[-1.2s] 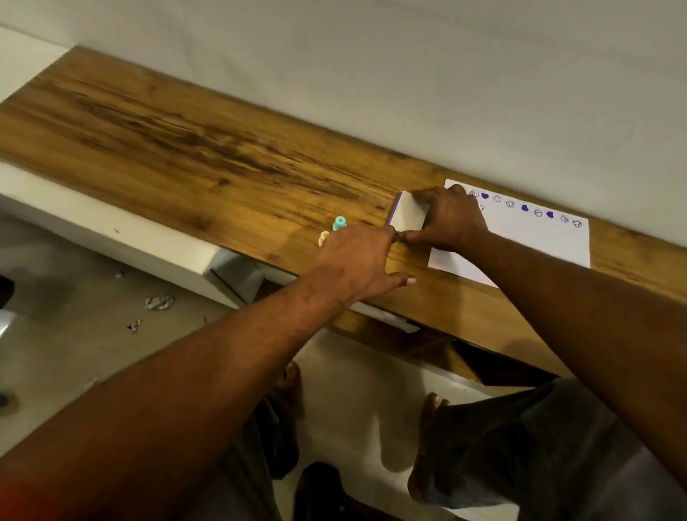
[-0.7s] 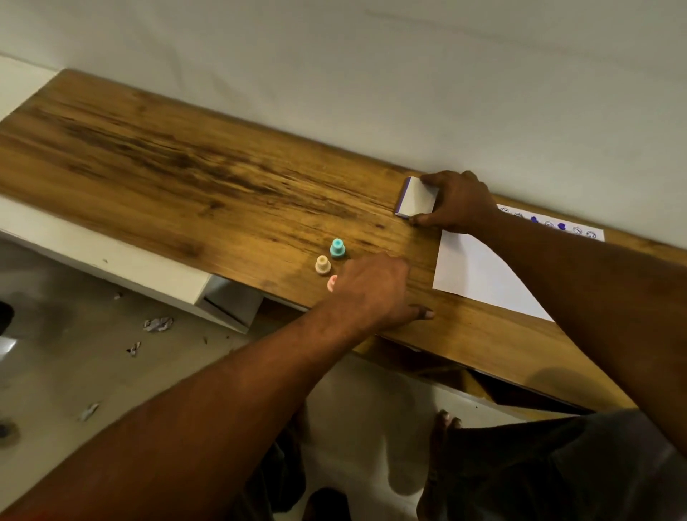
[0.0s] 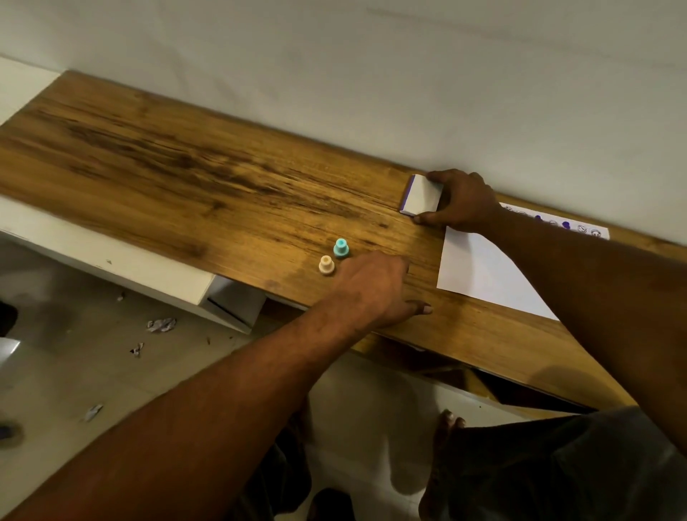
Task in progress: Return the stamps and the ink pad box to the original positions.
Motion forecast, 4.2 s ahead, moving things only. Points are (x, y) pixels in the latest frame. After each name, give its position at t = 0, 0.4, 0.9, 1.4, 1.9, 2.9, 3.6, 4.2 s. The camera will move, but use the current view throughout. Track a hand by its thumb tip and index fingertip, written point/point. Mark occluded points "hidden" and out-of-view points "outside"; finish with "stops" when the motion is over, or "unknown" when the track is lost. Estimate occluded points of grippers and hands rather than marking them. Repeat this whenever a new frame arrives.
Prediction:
teal stamp: (341, 248) (341, 248) (341, 248) (348, 212) (399, 168) (394, 169) stops
cream stamp: (326, 265) (326, 265) (326, 265) (328, 261) (337, 251) (338, 245) (391, 180) (388, 181)
left hand: (428, 300)/(400, 264) (427, 298)/(400, 261) (325, 260)/(305, 243) (324, 273)/(321, 248) (336, 262)/(331, 241) (335, 259)/(325, 234) stops
right hand: (412, 219)/(431, 176) (415, 223)/(433, 177) (348, 247)/(342, 220) (343, 219)/(340, 192) (397, 177)/(406, 154) (333, 254)/(331, 236) (383, 189)/(395, 177) (372, 183)/(393, 175)

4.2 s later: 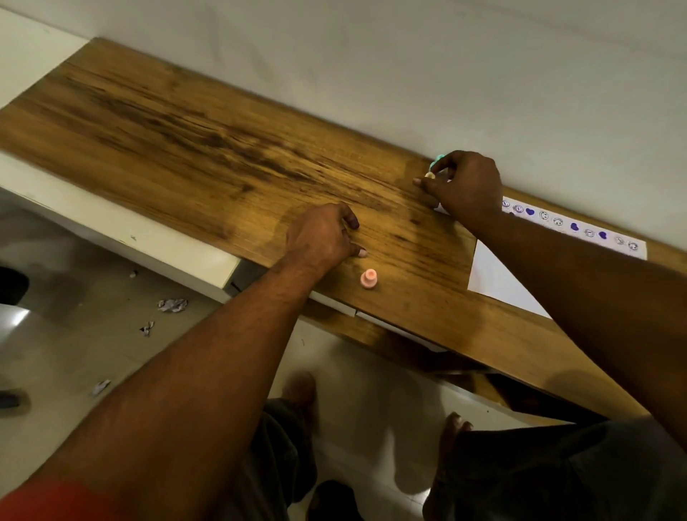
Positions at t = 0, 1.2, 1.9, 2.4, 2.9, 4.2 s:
pink stamp: (369, 278) (423, 195) stops
left hand: (370, 252)/(357, 226) (373, 254)/(359, 228) (372, 256)/(356, 230) (381, 257)/(371, 231) (475, 313)/(472, 263) (477, 316)/(463, 265)
right hand: (414, 176)/(434, 170) (421, 194)/(426, 190) (430, 173)/(416, 169) (487, 159)/(473, 154) (648, 261)/(635, 244) (657, 269)/(660, 254)

